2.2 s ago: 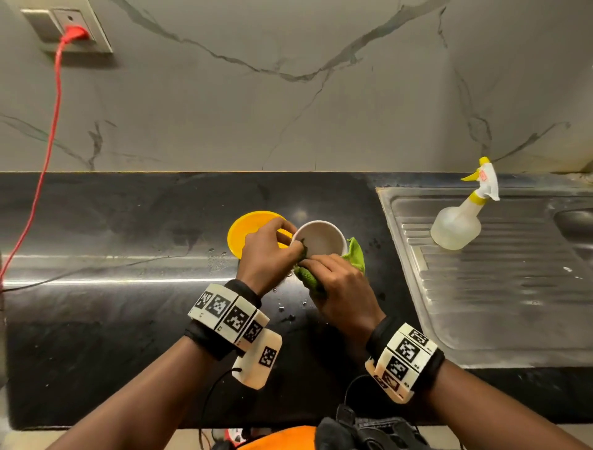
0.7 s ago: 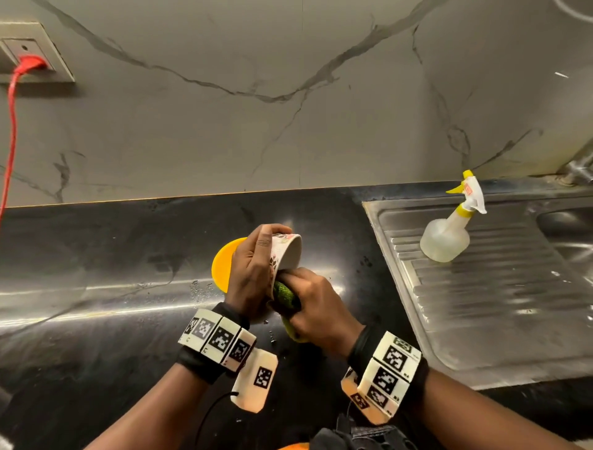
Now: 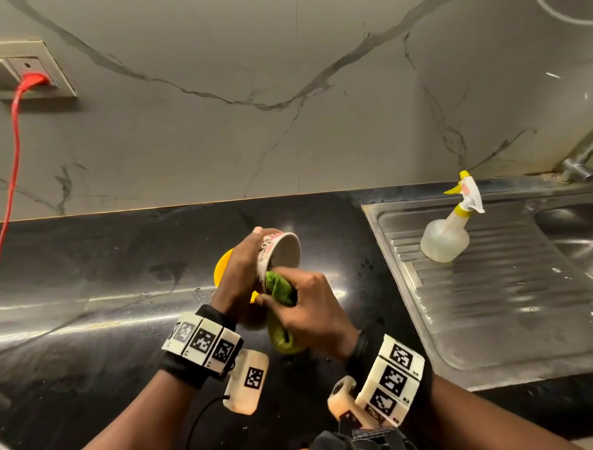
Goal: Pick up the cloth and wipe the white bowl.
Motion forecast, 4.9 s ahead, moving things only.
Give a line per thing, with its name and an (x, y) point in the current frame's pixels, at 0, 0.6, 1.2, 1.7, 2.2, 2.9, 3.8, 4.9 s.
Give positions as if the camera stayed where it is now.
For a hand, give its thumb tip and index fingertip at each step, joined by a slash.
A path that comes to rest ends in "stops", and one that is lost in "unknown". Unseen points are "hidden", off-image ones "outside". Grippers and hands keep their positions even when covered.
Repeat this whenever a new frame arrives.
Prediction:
white floral bowl: (278, 258) (274, 261) (279, 256) (279, 251) (268, 262) (268, 260) (265, 272) (264, 260)
green cloth: (282, 308) (284, 319) (289, 314) (289, 311) (288, 303) (282, 316) (312, 262) (275, 286)
left hand: (259, 226)/(284, 235) (257, 223)/(282, 238) (262, 224)/(284, 240) (264, 218)/(285, 241) (264, 220)/(284, 248) (265, 227)/(274, 255) (251, 232)/(282, 250) (246, 228)/(271, 233)
right hand: (258, 295)/(263, 288) (252, 299)/(268, 298) (259, 277)/(268, 280) (256, 284)/(272, 288) (263, 297)/(272, 295) (250, 296)/(264, 295) (306, 220)/(312, 211) (258, 273)/(249, 261)

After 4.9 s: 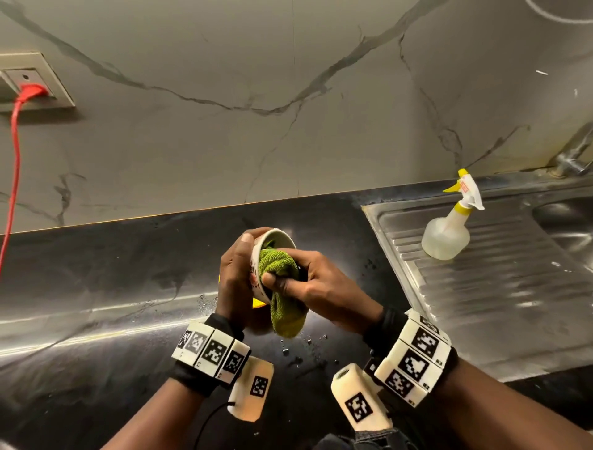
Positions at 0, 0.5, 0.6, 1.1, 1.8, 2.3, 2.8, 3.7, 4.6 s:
white floral bowl: (271, 264) (270, 261) (270, 266) (273, 258) (275, 269) (271, 265) (274, 247) (268, 262) (268, 258)
green cloth: (284, 289) (284, 286) (278, 292) (291, 278) (294, 287) (279, 292) (295, 273) (283, 288) (293, 284)
left hand: (252, 233)/(277, 236) (264, 240)/(280, 235) (272, 236)/(284, 245) (256, 237)/(281, 228) (258, 245)/(287, 240) (266, 225)/(284, 237) (267, 229)/(285, 222) (259, 230)/(281, 233) (267, 238)/(282, 226)
right hand: (266, 277)/(257, 265) (259, 286)/(262, 274) (253, 299)/(258, 283) (258, 279)/(257, 266) (260, 296)/(262, 282) (257, 306)/(259, 289) (264, 276)/(264, 262) (250, 301)/(254, 286) (265, 290)/(265, 281)

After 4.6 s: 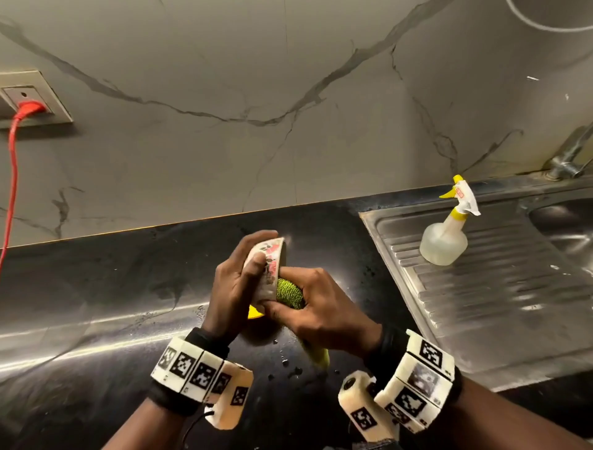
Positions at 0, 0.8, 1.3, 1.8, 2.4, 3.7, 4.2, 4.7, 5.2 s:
white floral bowl: (265, 270) (265, 273) (268, 270) (265, 277) (270, 275) (272, 286) (268, 279) (263, 272) (266, 279)
green cloth: (290, 296) (277, 286) (288, 263) (284, 295) (284, 298) (282, 316) (277, 314) (278, 300) (288, 329)
left hand: (263, 251)/(278, 237) (258, 248)/(281, 247) (264, 233)/(286, 238) (259, 250)/(275, 243) (259, 245)/(281, 252) (265, 252)/(284, 270) (266, 241)/(286, 266) (255, 251)/(275, 247) (249, 261)/(276, 253)
right hand: (262, 303)/(262, 293) (266, 291)/(252, 273) (274, 262)/(268, 245) (274, 252)/(257, 252) (250, 298)/(252, 288) (253, 319)/(261, 319) (260, 315)/(266, 310) (260, 309)/(258, 298) (248, 327)/(246, 293)

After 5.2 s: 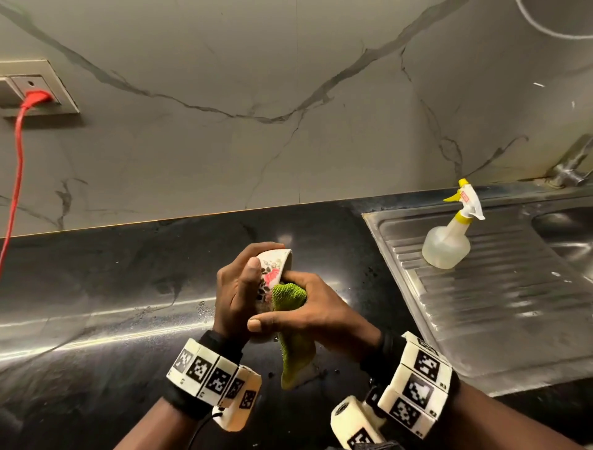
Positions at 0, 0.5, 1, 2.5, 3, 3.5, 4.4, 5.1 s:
white floral bowl: (271, 276) (267, 281) (273, 287) (257, 289) (260, 290) (265, 287) (268, 268) (266, 263)
green cloth: (293, 327) (276, 312) (277, 318) (299, 319) (276, 287) (279, 289) (280, 283) (278, 278)
left hand: (255, 258)/(281, 250) (258, 250)/(279, 260) (274, 254)/(283, 270) (249, 239)/(265, 264) (253, 245)/(283, 265) (268, 245)/(281, 261) (263, 227)/(283, 250) (264, 222)/(280, 248)
right hand: (253, 324)/(251, 290) (244, 333)/(246, 299) (259, 332)/(264, 322) (282, 289)/(276, 275) (267, 309)/(275, 267) (257, 297)/(263, 267) (269, 309)/(260, 265) (262, 306)/(258, 257)

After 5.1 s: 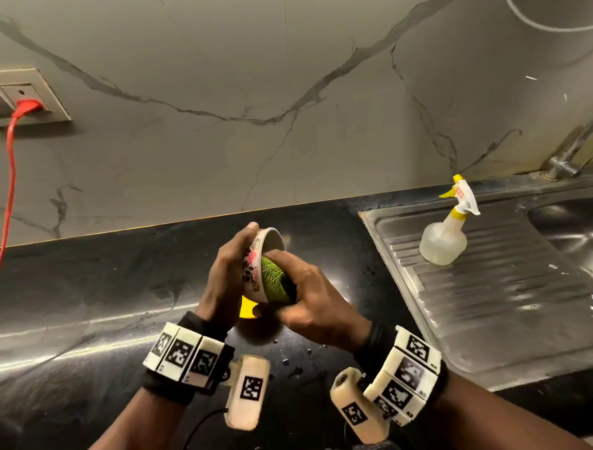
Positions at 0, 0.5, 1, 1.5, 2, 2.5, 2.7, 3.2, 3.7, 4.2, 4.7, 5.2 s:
green cloth: (274, 280) (290, 271) (289, 283) (287, 293) (284, 287) (280, 282) (286, 285) (286, 293) (269, 297) (283, 296) (276, 297) (285, 289)
left hand: (259, 224)/(275, 249) (252, 233)/(275, 221) (269, 233)/(286, 247) (261, 242)/(280, 250) (253, 251)/(273, 237) (248, 239)/(276, 238) (255, 245)/(274, 234) (248, 242)/(276, 242) (250, 231)/(276, 261) (238, 255)/(270, 239) (253, 235)/(273, 256) (252, 240)/(273, 250)
right hand: (259, 309)/(254, 260) (258, 286)/(258, 250) (257, 289)/(256, 262) (269, 309)/(266, 277) (250, 310)/(253, 265) (247, 292)/(245, 258) (250, 291)/(249, 258) (249, 293)/(250, 265) (249, 308)/(249, 283) (245, 299)/(248, 266) (238, 298)/(245, 274) (247, 288)/(254, 266)

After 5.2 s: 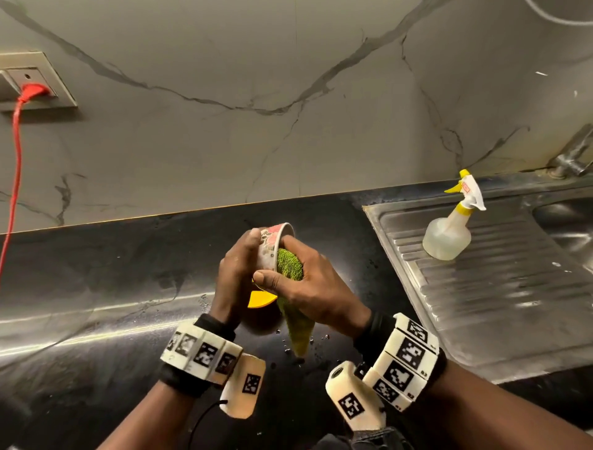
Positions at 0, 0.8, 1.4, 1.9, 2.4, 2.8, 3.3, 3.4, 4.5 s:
white floral bowl: (272, 251) (268, 247) (267, 249) (266, 253) (262, 260) (264, 267) (262, 272) (260, 261) (245, 262)
green cloth: (291, 278) (287, 274) (288, 290) (279, 293) (271, 285) (280, 289) (276, 297) (274, 282) (256, 255)
left hand: (259, 229)/(279, 240) (250, 225)/(270, 218) (249, 233)/(268, 224) (252, 217)/(279, 237) (243, 234)/(266, 235) (249, 230)/(272, 236) (244, 237)/(265, 238) (240, 229)/(266, 230) (233, 230)/(251, 228)
right hand: (253, 276)/(260, 255) (254, 281)/(258, 259) (258, 267)/(252, 247) (250, 278)/(250, 260) (262, 262)/(251, 242) (256, 275)/(257, 250) (264, 288)/(252, 277) (264, 266)/(252, 249) (249, 266)/(240, 244)

